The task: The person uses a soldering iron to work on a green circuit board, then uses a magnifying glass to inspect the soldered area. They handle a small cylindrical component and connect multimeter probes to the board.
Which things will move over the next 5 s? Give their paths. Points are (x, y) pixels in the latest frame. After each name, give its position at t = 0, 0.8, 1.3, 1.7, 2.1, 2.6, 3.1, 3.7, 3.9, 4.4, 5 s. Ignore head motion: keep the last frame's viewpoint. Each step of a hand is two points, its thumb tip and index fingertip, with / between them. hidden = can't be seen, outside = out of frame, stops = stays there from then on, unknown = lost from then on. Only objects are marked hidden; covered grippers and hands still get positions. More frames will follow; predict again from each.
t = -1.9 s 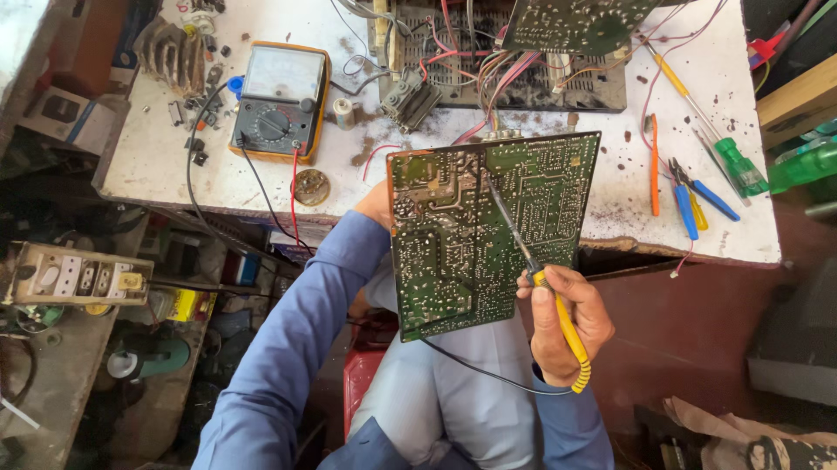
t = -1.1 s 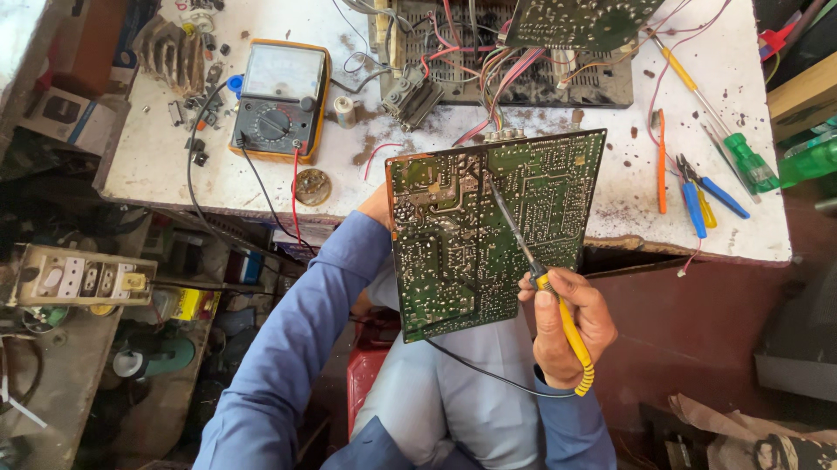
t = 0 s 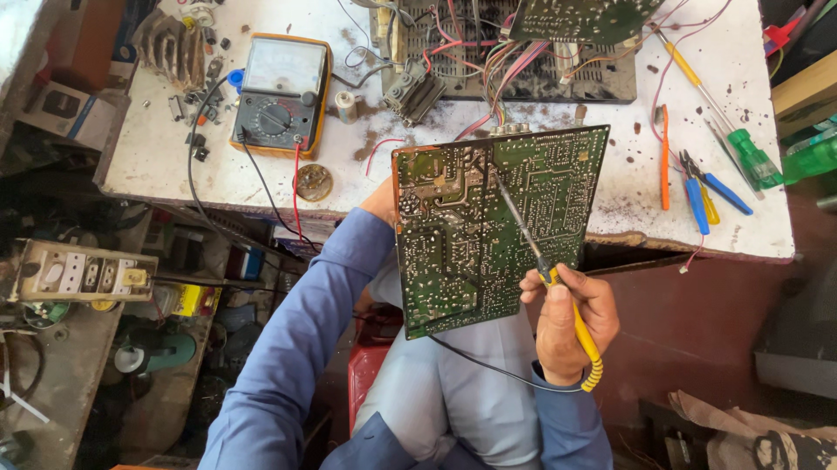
yellow-handled soldering iron: (552, 277) (649, 284) (552, 281) (537, 272) (525, 275) (522, 278) stops
large green circuit board: (494, 228) (450, 223) (489, 225) stops
left hand: (453, 198)/(470, 166) (421, 173)/(434, 166) (433, 162)/(453, 157) (453, 197)/(467, 168) (450, 186)/(464, 159) (442, 162)/(463, 157) (444, 168)/(462, 162) (430, 161)/(448, 159) (441, 177)/(454, 166) (445, 194)/(458, 171) (441, 179)/(453, 165)
right hand: (560, 289)/(563, 271) (670, 295)/(659, 291) (560, 296)/(566, 277) (544, 285)/(548, 267) (523, 290)/(533, 273) stops

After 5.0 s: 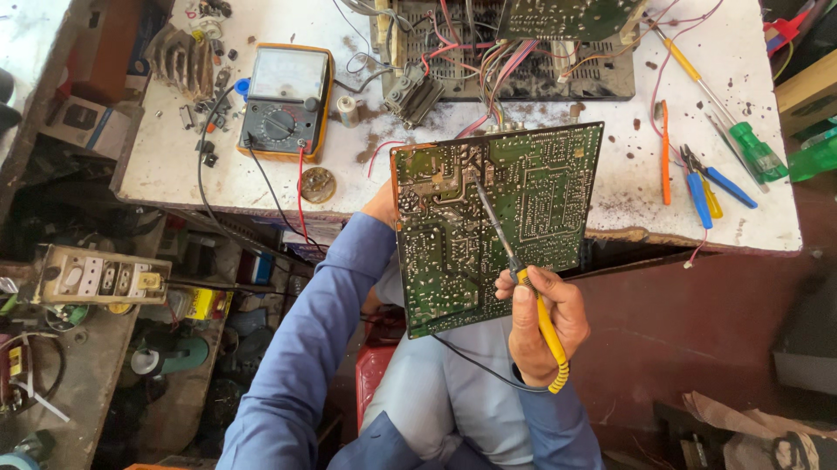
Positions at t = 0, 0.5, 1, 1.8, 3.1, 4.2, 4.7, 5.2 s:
yellow-handled soldering iron: (522, 277) (519, 277) (519, 276) (518, 278) (526, 277) (651, 287) (541, 285) (535, 277)
large green circuit board: (490, 227) (489, 227) (488, 227) (489, 228) (493, 227) (453, 225) (497, 227) (492, 230)
left hand: (445, 181)/(457, 167) (432, 161)/(451, 160) (442, 179)/(454, 168) (444, 194)/(456, 174) (441, 159)/(463, 159) (401, 156)/(419, 156) (437, 173)/(456, 164) (445, 176)/(461, 165)
right hand: (523, 289)/(531, 272) (517, 289)/(528, 272) (516, 290)/(527, 273) (515, 291)/(525, 274) (533, 290)/(537, 273) (671, 293)/(655, 289) (550, 296)/(553, 280) (553, 284)/(547, 266)

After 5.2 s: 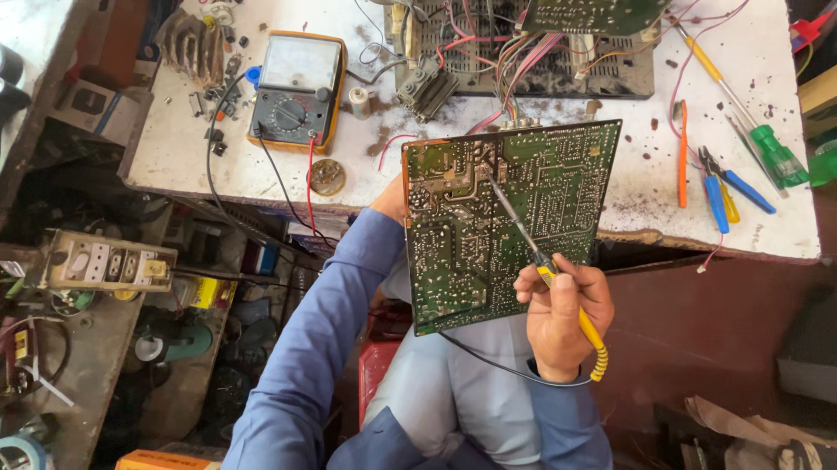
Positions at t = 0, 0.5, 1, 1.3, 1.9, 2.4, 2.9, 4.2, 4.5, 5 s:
yellow-handled soldering iron: (547, 272) (541, 270) (538, 272) (536, 275) (539, 275) (542, 273) (542, 273) (637, 235) (647, 239) (614, 235)
left hand: (458, 167)/(475, 156) (457, 170)/(475, 159) (448, 154)/(470, 154) (448, 155)/(469, 154) (451, 159)/(470, 156) (446, 156)/(466, 155) (446, 155)/(466, 154) (460, 203)/(470, 184) (454, 204)/(465, 179) (452, 205)/(465, 181)
right hand: (565, 279)/(560, 261) (560, 277)/(553, 261) (555, 279)/(552, 262) (538, 289)/(543, 271) (543, 288)/(547, 271) (555, 286)/(555, 267) (555, 282)/(554, 265) (665, 243)/(648, 239) (667, 247)/(667, 235) (610, 253)/(625, 239)

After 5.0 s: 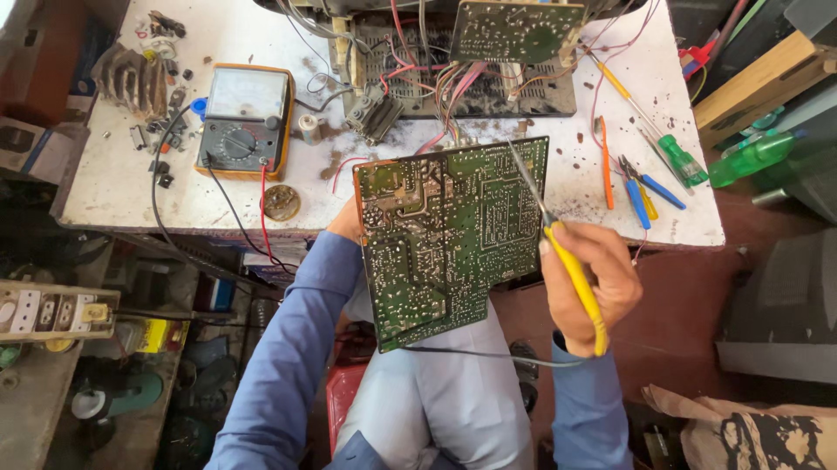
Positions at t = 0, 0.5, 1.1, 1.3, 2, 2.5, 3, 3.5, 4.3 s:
yellow-handled soldering iron: (553, 230) (572, 230) (303, 208) (265, 210) (405, 221) (510, 261) (508, 261) (504, 262) (498, 265)
large green circuit board: (450, 240) (451, 238) (499, 185) (490, 188) (464, 205) (462, 232) stops
left hand: (407, 219)/(417, 195) (412, 214)/(422, 187) (423, 211)/(417, 185) (428, 207)/(423, 185) (426, 186)/(431, 171) (426, 196)/(436, 172) (418, 193)/(427, 178) (420, 192)/(428, 177) (417, 180)/(430, 171)
right hand: (552, 247)/(562, 232) (580, 238)/(588, 233) (320, 217)/(319, 203) (259, 197)/(274, 204) (426, 227)/(413, 208) (526, 267)/(520, 253) (525, 263)/(515, 249) (519, 267)/(513, 251) (506, 274)/(507, 258)

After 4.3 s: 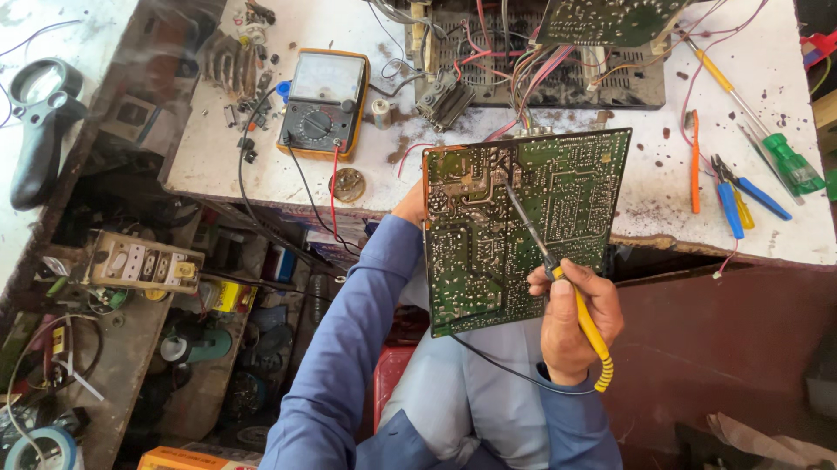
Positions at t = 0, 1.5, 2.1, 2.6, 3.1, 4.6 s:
yellow-handled soldering iron: (557, 273) (691, 295) (579, 274) (565, 274) (559, 277) (569, 272)
large green circuit board: (519, 228) (484, 229) (513, 229) stops
left hand: (479, 175)/(493, 166) (431, 170)/(442, 172) (467, 197)/(475, 178) (467, 188)/(478, 169) (461, 182)/(474, 169) (474, 190)/(485, 172)
right hand: (565, 284)/(568, 267) (714, 299)/(696, 294) (591, 285)/(592, 267) (576, 284)/(575, 266) (575, 282)/(569, 264) (596, 275)/(581, 256)

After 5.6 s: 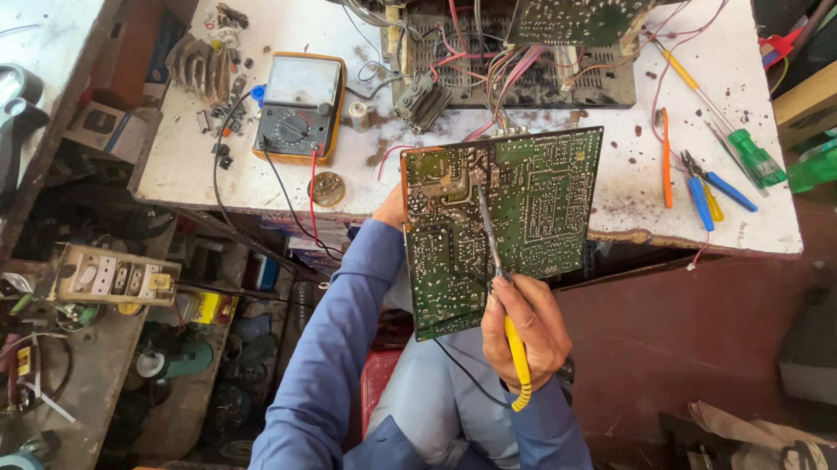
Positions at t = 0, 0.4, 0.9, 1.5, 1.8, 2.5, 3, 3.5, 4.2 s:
yellow-handled soldering iron: (502, 285) (494, 284) (490, 284) (565, 289) (529, 283) (521, 279) (518, 281) (525, 282) (528, 280)
left hand: (449, 177)/(461, 166) (456, 177)/(467, 167) (457, 188)/(464, 177) (454, 193)/(460, 171) (457, 194)/(461, 172) (446, 173)/(461, 165) (453, 179)/(464, 171) (451, 193)/(458, 181) (452, 199)/(460, 183)
right hand: (493, 292)/(502, 276) (481, 294)/(482, 279) (475, 294)/(472, 281) (571, 299)/(576, 278) (533, 291)/(539, 270) (524, 287)/(530, 265) (522, 291)/(529, 269) (532, 293)/(538, 270) (533, 293)/(538, 269)

